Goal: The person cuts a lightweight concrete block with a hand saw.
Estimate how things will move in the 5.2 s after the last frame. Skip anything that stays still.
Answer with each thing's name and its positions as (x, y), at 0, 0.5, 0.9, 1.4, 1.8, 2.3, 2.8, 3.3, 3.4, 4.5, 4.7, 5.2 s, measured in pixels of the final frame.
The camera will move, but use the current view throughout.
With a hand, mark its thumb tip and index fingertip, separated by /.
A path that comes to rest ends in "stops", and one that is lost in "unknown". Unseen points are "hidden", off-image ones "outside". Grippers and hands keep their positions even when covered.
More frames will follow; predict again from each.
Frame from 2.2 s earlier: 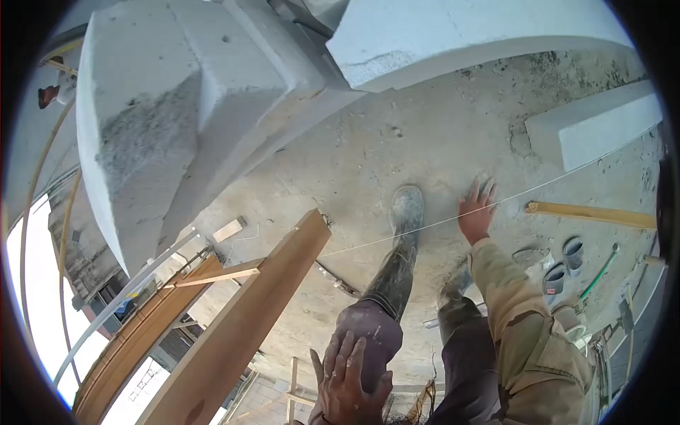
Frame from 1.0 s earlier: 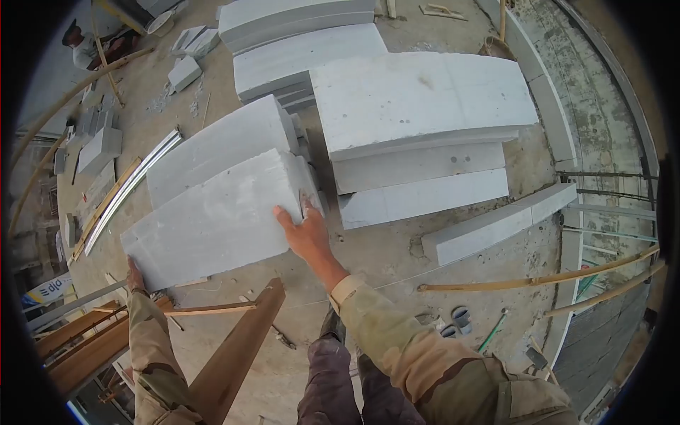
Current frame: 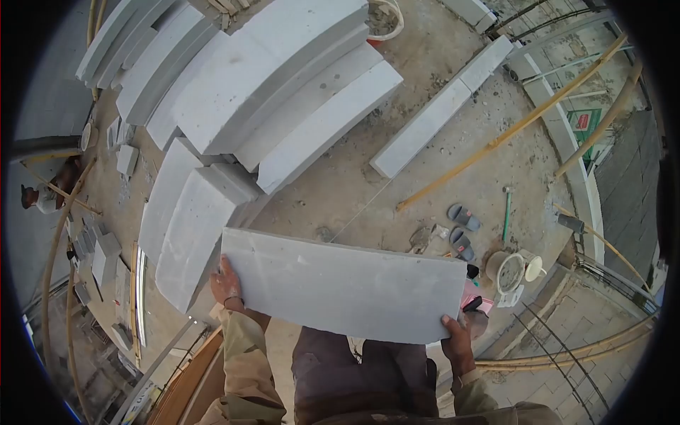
long light-grey concrete block: (342, 287) (430, 309) (383, 271) (356, 234) (359, 229) (353, 227) (348, 233) (347, 231) stops
left hand: (224, 255)/(220, 271) (346, 304)/(331, 310) (322, 308)/(322, 315) (306, 278)/(310, 280) (312, 281)/(309, 278) (306, 275)/(304, 269) (308, 276)/(306, 272) (306, 273)/(303, 268) stops
right hand: (444, 318)/(443, 302) (514, 305)/(507, 305) (432, 229)/(439, 230) (393, 187)/(398, 190) (396, 193)/(401, 187) (397, 189)/(404, 184) (401, 191)/(400, 186) (401, 193)/(401, 188) (401, 193)/(402, 189) (394, 188)/(402, 184) (394, 189)/(403, 184) (388, 182)/(398, 178)

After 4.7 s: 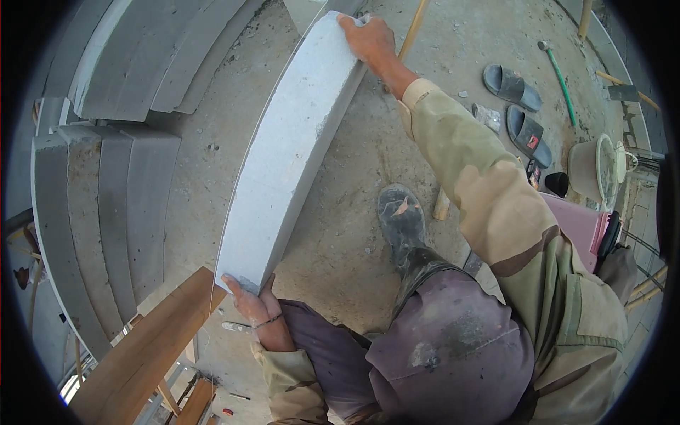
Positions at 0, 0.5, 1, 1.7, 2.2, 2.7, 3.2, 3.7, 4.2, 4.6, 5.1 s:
long light-grey concrete block: (289, 149) (285, 146) (286, 146) (278, 168) (287, 163) (281, 165) (281, 165) (281, 165) (281, 165) (281, 165) (283, 150)
mortar-stained machete: (238, 327) (238, 327) (238, 327) (238, 327) (238, 327) (247, 339) (262, 332) (308, 325) (316, 152) (321, 75) (327, 87)
left hand: (220, 277)/(227, 266) (222, 279)/(229, 266) (220, 276)/(225, 267) (221, 274)/(224, 268) (213, 270)/(226, 252) (263, 336)/(262, 343) (296, 338)/(294, 342) (307, 364)/(310, 357) (348, 259)/(358, 235) (266, 274)/(248, 258) (267, 264)/(240, 242)
right hand: (339, 18)/(364, 20) (324, 16)/(350, 19) (335, 17)/(351, 21) (266, 189)/(258, 151) (424, 150)/(425, 147) (415, 195)/(418, 193) (381, 222)/(382, 219) (382, 235)/(381, 228) (334, 259)/(332, 246) (380, 189)/(387, 176) (391, 187)/(404, 174)

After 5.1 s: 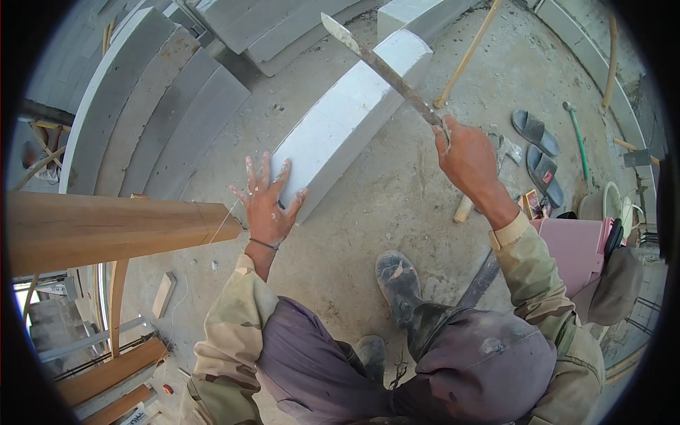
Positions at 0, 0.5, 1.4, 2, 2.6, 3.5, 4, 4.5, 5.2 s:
long light-grey concrete block: (345, 119) (346, 120) (344, 121) (338, 134) (334, 125) (267, 211) (272, 191) (322, 108) (247, 186)
mortar-stained machete: (395, 81) (404, 109) (424, 156) (427, 209) (407, 219) (407, 219) (410, 173) (409, 171) (414, 168)
left hand: (304, 194)/(289, 164) (304, 193)/(290, 165) (300, 198)/(280, 165) (300, 233)/(282, 216) (298, 221)/(281, 213) (210, 346)/(145, 303) (163, 362)/(63, 140) (338, 87)/outside (159, 328)/(44, 183)
right hand: (438, 132)/(448, 129) (452, 157)/(460, 153) (434, 214)/(440, 213) (421, 192)/(435, 197) (411, 46)/(429, 43) (412, 118)/(413, 127) (413, 229)/(432, 225) (406, 237)/(428, 230) (407, 235)/(426, 229)

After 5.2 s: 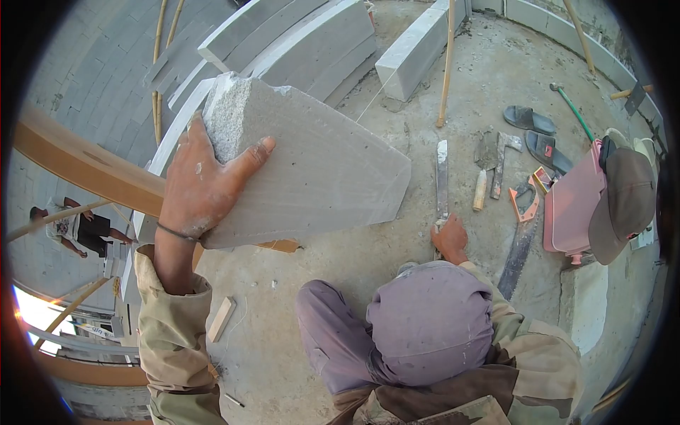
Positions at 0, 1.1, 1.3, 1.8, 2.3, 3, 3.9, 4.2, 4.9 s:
long light-grey concrete block: (303, 165) (304, 146) (351, 134) (375, 136) (391, 148) (397, 178) (397, 173) (381, 124) (393, 35)
mortar-stained machete: (442, 189) (482, 153) (525, 68) (469, 44) (470, 42) (517, 23) (491, 71) (523, 85) (494, 181)
left hand: (268, 145)/(203, 124) (280, 109)/(251, 52) (348, 84)/(314, 19) (374, 84)/(328, 20) (412, 107)/(361, 28) (434, 157)/(374, 40) (426, 149)/(370, 43) (386, 84)/(346, 17) (382, 52)/(358, 17)
right hand: (434, 228)/(450, 220) (476, 209)/(480, 211) (519, 167)/(523, 164) (531, 147)/(541, 137) (543, 166)/(563, 147) (580, 270)/(600, 242) (538, 245)/(534, 219) (517, 38)/(515, 52) (550, 113)/(559, 137)

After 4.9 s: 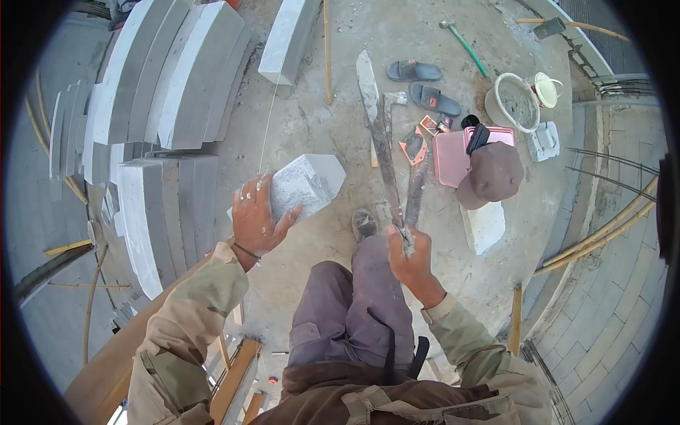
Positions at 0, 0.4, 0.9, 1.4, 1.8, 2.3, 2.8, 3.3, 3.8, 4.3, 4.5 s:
long light-grey concrete block: (297, 188) (284, 205) (287, 204) (288, 201) (289, 200) (319, 214) (338, 305) (340, 317) (326, 306) stops
mortar-stained machete: (382, 154) (314, 179) (324, 182) (342, 165) (331, 192) (406, 318) (347, 396) (375, 352) (400, 373) (407, 373) (358, 313)
left hand: (298, 212)/(267, 173) (292, 206)/(275, 176) (286, 198)/(272, 185) (285, 195)/(272, 183) (298, 209)/(272, 180) (294, 233)/(280, 174) (307, 307)/(350, 298) (319, 321)/(356, 310) (310, 312)/(341, 297) stops
right hand: (387, 232)/(391, 238) (339, 273)/(346, 278) (345, 267)/(351, 273) (344, 263)/(350, 272) (345, 260)/(349, 267) (377, 364)/(374, 366) (325, 408)/(316, 411) (333, 379)/(335, 375) (328, 383)/(329, 377) (333, 383)/(332, 377) (316, 349)/(314, 350)

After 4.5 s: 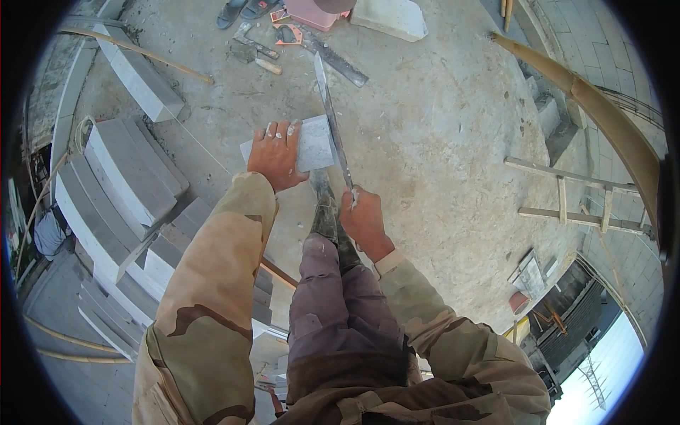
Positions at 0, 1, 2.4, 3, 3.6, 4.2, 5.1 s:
mortar-stained machete: (334, 127) (379, 111) (338, 122) (331, 131) (334, 114) (330, 125) (337, 124)
right hand: (346, 195)/(348, 201) (349, 190)/(350, 194) (348, 192)/(350, 196) (349, 186)/(350, 191) (349, 185)/(352, 192) (341, 181)/(345, 185) (344, 188)/(348, 189)

